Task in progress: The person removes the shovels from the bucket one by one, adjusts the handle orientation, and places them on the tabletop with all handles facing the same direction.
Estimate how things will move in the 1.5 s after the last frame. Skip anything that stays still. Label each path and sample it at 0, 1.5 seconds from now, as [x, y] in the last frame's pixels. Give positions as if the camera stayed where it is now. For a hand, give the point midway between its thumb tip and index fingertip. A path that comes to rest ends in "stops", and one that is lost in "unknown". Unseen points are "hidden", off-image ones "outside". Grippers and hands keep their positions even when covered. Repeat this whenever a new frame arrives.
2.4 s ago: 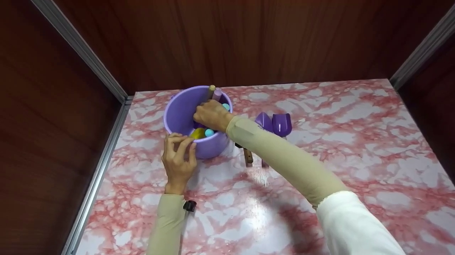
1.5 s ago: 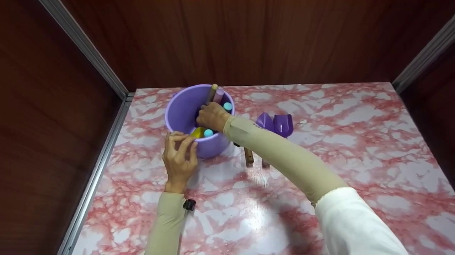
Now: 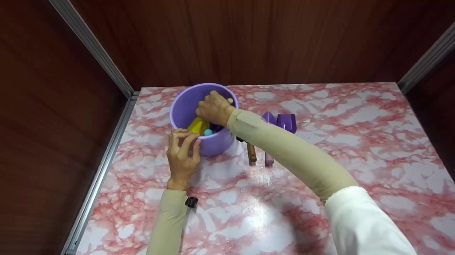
yellow shovel with wooden handle: [200, 125] [253, 94]
right hand: [211, 112] [266, 97]

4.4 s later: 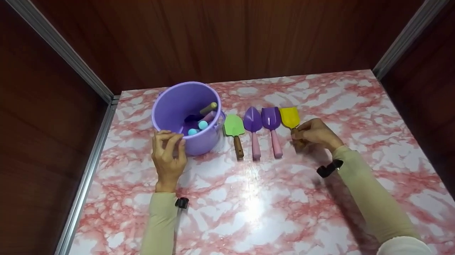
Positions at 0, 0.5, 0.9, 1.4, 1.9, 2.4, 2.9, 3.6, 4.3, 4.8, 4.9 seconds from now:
yellow shovel with wooden handle: [293, 128] [291, 128] [294, 129] [279, 121] stops
dark blue shovel with wooden handle: [201, 113] [201, 113] [201, 113] [201, 113] [201, 113] [201, 113] [201, 113] [192, 117] [190, 115] [191, 102] [192, 100]
right hand: [295, 134] [296, 136] [298, 135] [282, 107] [239, 86] [212, 89] [206, 109] [203, 110] [200, 105] [203, 94] [205, 93]

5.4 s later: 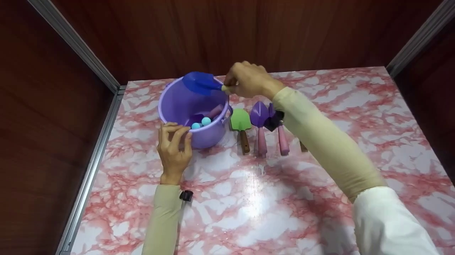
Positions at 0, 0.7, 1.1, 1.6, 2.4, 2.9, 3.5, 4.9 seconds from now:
dark blue shovel with wooden handle: [217, 86] [252, 88] [277, 94] [297, 108] [318, 119] [323, 124] stops
right hand: [228, 88] [261, 96] [283, 102] [302, 113] [321, 123] [327, 126] [325, 128] [324, 116]

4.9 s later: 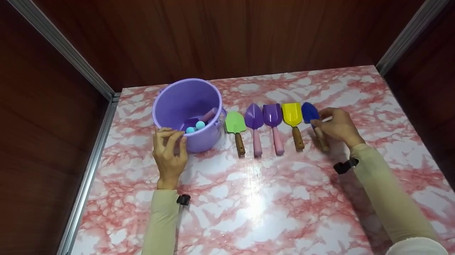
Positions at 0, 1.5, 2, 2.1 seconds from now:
right hand: [316, 116] [207, 94] [202, 111] [203, 113]

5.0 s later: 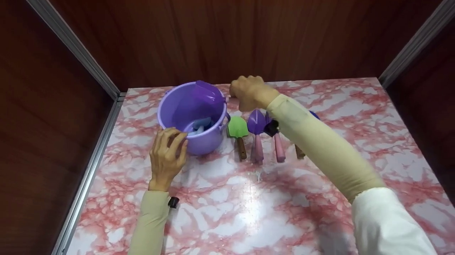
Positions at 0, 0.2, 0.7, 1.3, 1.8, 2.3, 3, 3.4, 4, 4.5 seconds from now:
purple square shovel with pink handle: [222, 98] [231, 96] [273, 100] [315, 115] [331, 127] [335, 134] [336, 133] [337, 133] [336, 138] [336, 138]
right hand: [243, 101] [252, 104] [286, 114] [320, 126] [335, 137] [339, 145] [341, 143] [342, 142] [337, 127] [295, 102]

